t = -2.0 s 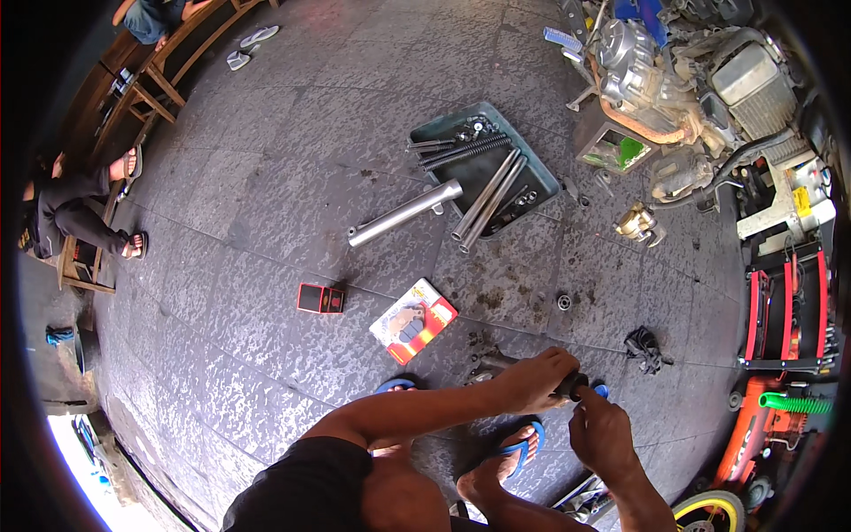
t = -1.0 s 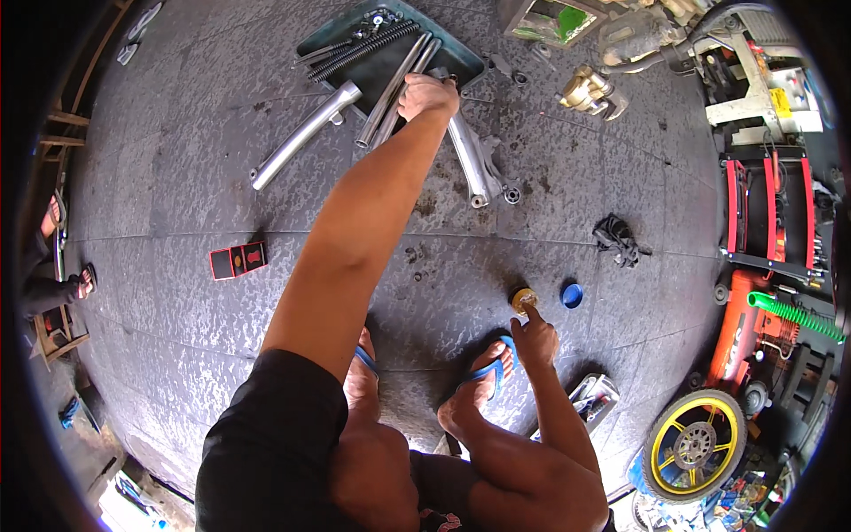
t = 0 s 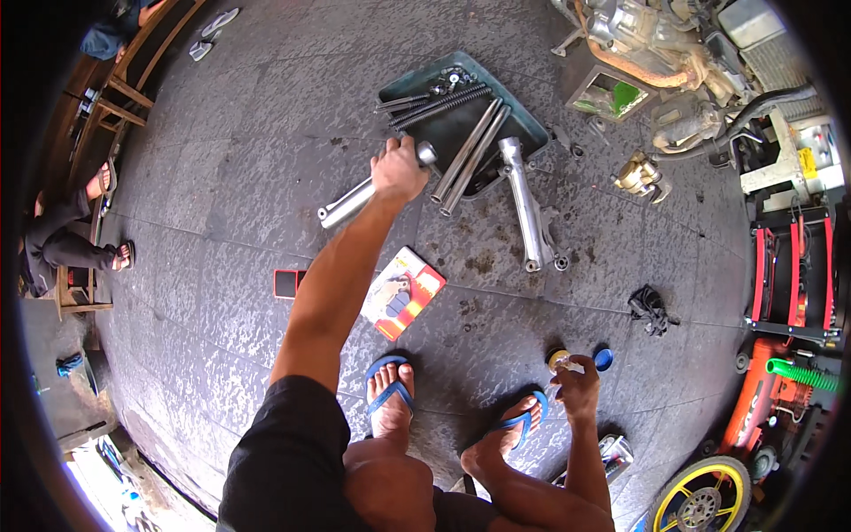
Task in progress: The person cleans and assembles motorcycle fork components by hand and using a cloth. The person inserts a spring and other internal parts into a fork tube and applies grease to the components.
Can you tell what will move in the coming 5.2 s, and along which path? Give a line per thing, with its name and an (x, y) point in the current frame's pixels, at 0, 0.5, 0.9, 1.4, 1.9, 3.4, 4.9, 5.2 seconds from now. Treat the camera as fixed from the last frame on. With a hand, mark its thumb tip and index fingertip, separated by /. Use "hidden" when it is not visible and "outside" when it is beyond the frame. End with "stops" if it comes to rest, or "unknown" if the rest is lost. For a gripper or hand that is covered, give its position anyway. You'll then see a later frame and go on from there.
plain silver fork tube: (366, 190) (450, 274) (483, 293) (485, 295) (490, 284) (469, 286) (493, 280) (492, 279)
black rubber fork seal: hidden hidden hidden hidden hidden (502, 179) (509, 278) (512, 277)
left hand: (423, 166)/(410, 143) (484, 288)/(487, 255) (524, 317)/(529, 287) (528, 321)/(532, 293) (546, 304)/(545, 268) (498, 294)/(489, 263) (520, 293)/(513, 261) (524, 292)/(518, 260)
right hand: (561, 366)/(572, 355) (570, 379)/(563, 319) (536, 368)/(535, 308) (562, 353)/(545, 311) (535, 349)/(536, 292) (495, 192)/(497, 174) (506, 298)/(535, 239) (510, 298)/(541, 231)

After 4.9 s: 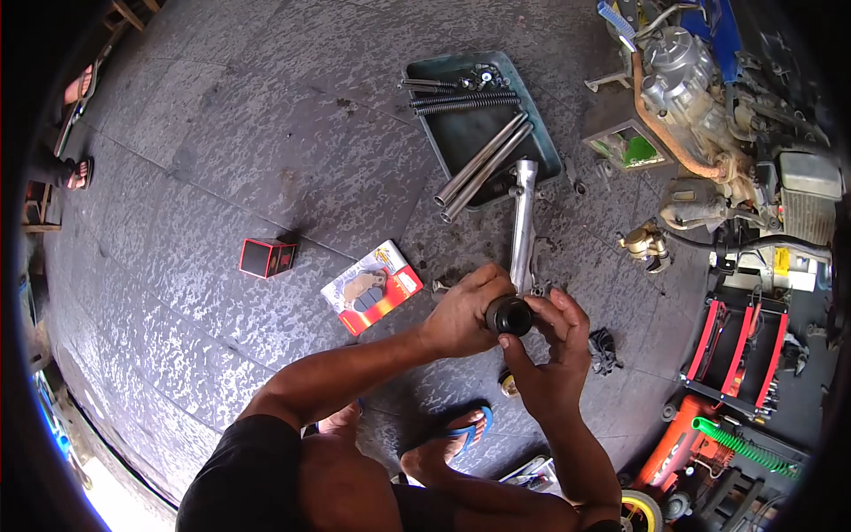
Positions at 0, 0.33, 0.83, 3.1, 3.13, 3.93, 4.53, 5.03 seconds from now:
plain silver fork tube: (487, 306) (485, 304) (462, 302) (508, 298) (508, 299) (521, 341) (488, 331) (483, 334)
ball-peen hammer with black handle: hidden hidden hidden (508, 501) (510, 501) outside (561, 445) (580, 429)
black rubber fork seal: (515, 317) (519, 317) hidden (495, 256) (494, 255) (522, 319) (519, 331) (516, 342)
left hand: (508, 324)/(513, 294) (512, 324)/(518, 294) (529, 326)/(538, 300) (508, 266)/(504, 253) (508, 265)/(504, 252) (538, 337)/(534, 302) (531, 346)/(533, 321) (524, 347)/(527, 322)
right hand: (505, 334)/(552, 288) (511, 336)/(559, 281) (500, 271)/(559, 199) (490, 487)/(506, 504) (491, 491)/(512, 508) outside/(550, 527) (546, 416)/(553, 399) (553, 404)/(555, 393)

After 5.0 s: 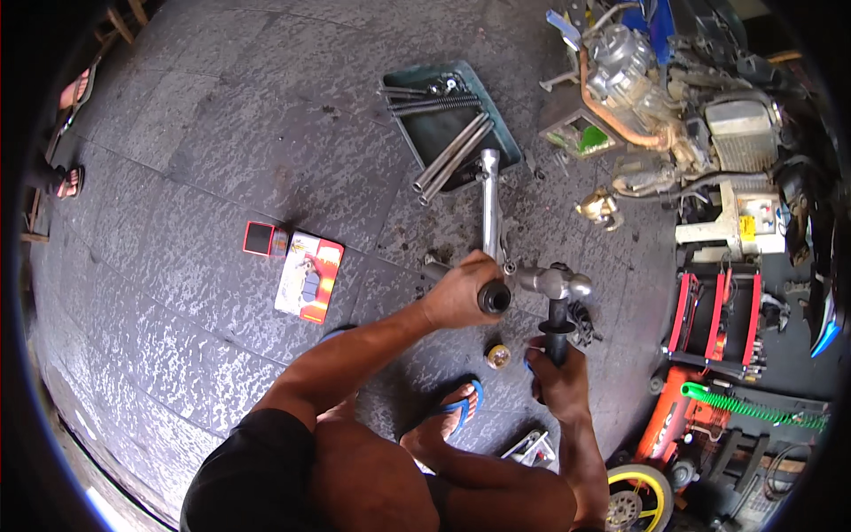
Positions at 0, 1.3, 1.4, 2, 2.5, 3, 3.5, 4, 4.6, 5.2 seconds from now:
silver fork tube with caliper bracket: (491, 209) (491, 209) (491, 209) (490, 217) (465, 274) (450, 268) (453, 267) (451, 264) (457, 250) (462, 251)
plain silver fork tube: (465, 283) (361, 173) (361, 162) (367, 153) stops
ball-peen hammer with black handle: (557, 309) (548, 356) (538, 360) (451, 374) (456, 370) (456, 370) (456, 370) (456, 370) (449, 376) (565, 312)
black rubber fork seal: hidden hidden hidden hidden hidden hidden (518, 168) (483, 260) (481, 244) (487, 249)
left hand: (503, 303)/(502, 278) (426, 158)/(413, 134) (421, 147)/(409, 122) (504, 157)/(478, 144) (501, 271)/(496, 242) (491, 277)/(484, 241) (487, 275)/(479, 244) (483, 275)/(480, 244) (495, 264)/(490, 217) (477, 246)/(491, 226)
right hand: (536, 346)/(537, 340) (526, 384)/(529, 379) (517, 388)/(525, 380) (454, 400)/(476, 375) (497, 187)/(506, 175) (465, 171)/(494, 157) (512, 178)/(529, 160) (474, 278)/(503, 244) (444, 397)/(473, 367) (529, 341)/(533, 328)

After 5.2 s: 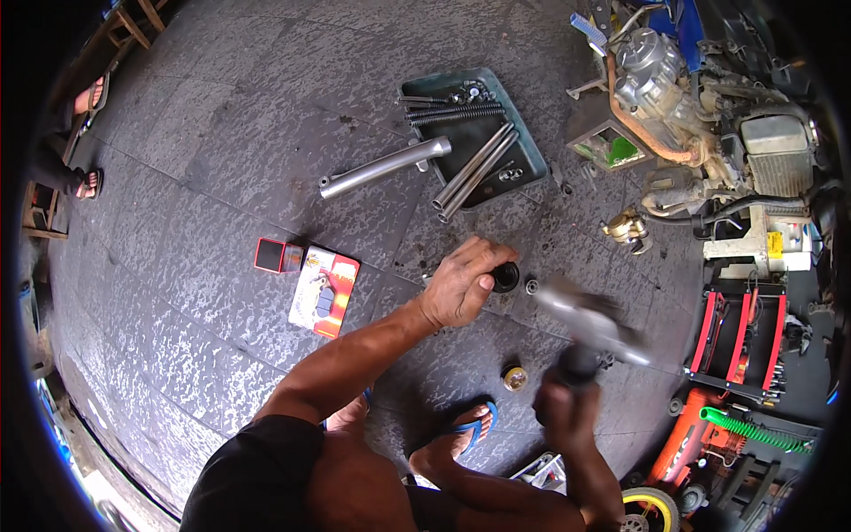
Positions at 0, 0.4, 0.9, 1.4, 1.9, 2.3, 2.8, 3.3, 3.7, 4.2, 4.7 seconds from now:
silver fork tube with caliper bracket: (479, 277) (478, 278) (475, 277) (468, 280) (467, 279) (459, 277) (469, 277) (471, 273) (471, 279) (444, 277) (400, 195)
ball-peen hammer with black handle: (582, 348) (609, 324) (542, 313) (467, 407) stops
left hand: (493, 275)/(511, 251) (507, 294)/(498, 230) (515, 303)/(508, 227) (504, 299)/(506, 261) (509, 297)/(508, 264) (514, 280)/(510, 259) (501, 298)/(495, 256) (503, 285)/(495, 256) (505, 293)/(505, 263) (492, 283)/(489, 250) (445, 177)/(437, 148)
right hand: (542, 376)/(549, 360) (562, 353)/(566, 333) (543, 353)/(556, 323) (472, 418)/(497, 396) (508, 297)/(545, 246) (504, 262)/(532, 228) (543, 244)/(543, 229) (518, 270)/(540, 224) (494, 280)/(518, 234) (566, 276)/(581, 254) (493, 380)/(502, 363)

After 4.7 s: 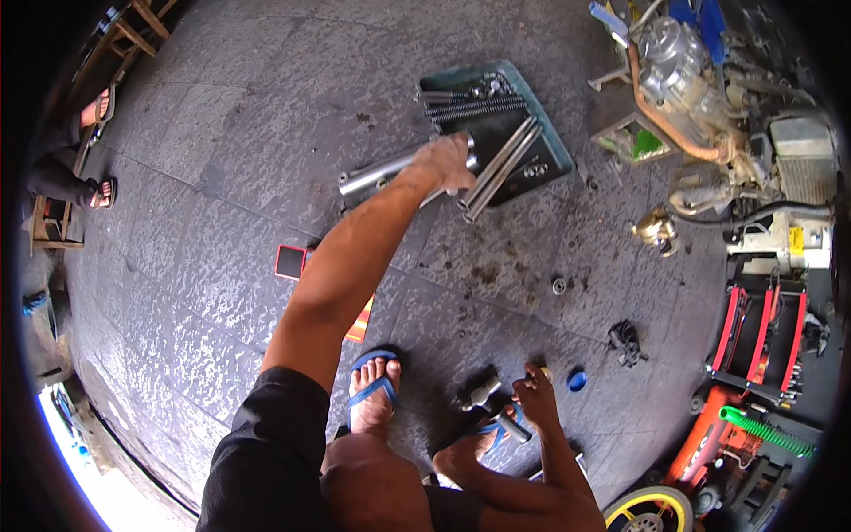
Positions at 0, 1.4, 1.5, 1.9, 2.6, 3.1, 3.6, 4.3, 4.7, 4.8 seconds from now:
ball-peen hammer with black handle: (493, 408) (525, 464) stops
small dark bolt: hidden hidden hidden hidden hidden hidden hidden hidden (518, 76) (540, 93)
left hand: (468, 175)/(459, 145) (428, 328)/(425, 323) (422, 345)/(420, 339) (400, 362)/(394, 357) (436, 258)/(432, 256) (479, 96)/(480, 93) (488, 91)/(479, 85) (481, 74)/(476, 75) (524, 75)/(518, 75) (542, 93)/(540, 101)
right hand: (518, 381)/(527, 362) (500, 506)/(512, 504) (501, 499)/(515, 497) (543, 434)/(563, 428) (541, 297)/(545, 282) (562, 374)/(562, 366) (503, 461)/(502, 459) (491, 465)/(493, 463) (506, 474)/(511, 470) (521, 444)/(524, 439)

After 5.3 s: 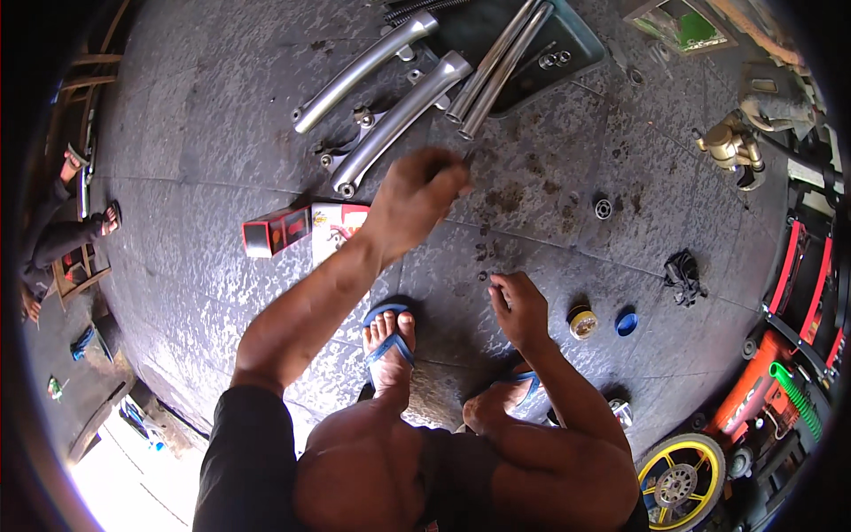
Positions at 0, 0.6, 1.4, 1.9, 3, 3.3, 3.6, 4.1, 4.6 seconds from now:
small dark bolt: (467, 162) (469, 285) (476, 292) (487, 325) (587, 354) (589, 358) (600, 378) (666, 405) (642, 370)
dark grey cloth: hidden hidden hidden hidden (588, 427) (592, 425) (622, 462) (656, 434) (639, 422)
left hand: (462, 169)/(462, 174) (457, 294)/(459, 285) (465, 297)/(467, 284) (480, 327)/(484, 310) (588, 358)/(590, 352) (590, 359)/(598, 349) (611, 397)/(601, 389) (668, 403)/(674, 398) (646, 371)/(648, 377)
right hand: (493, 287)/(496, 276) (477, 282)/(484, 277) (484, 301)/(485, 289) (492, 336)/(496, 317) (565, 412)/(581, 416) (587, 427)/(600, 435) (620, 458)/(635, 460) (624, 451)/(666, 432) (628, 457)/(673, 452)

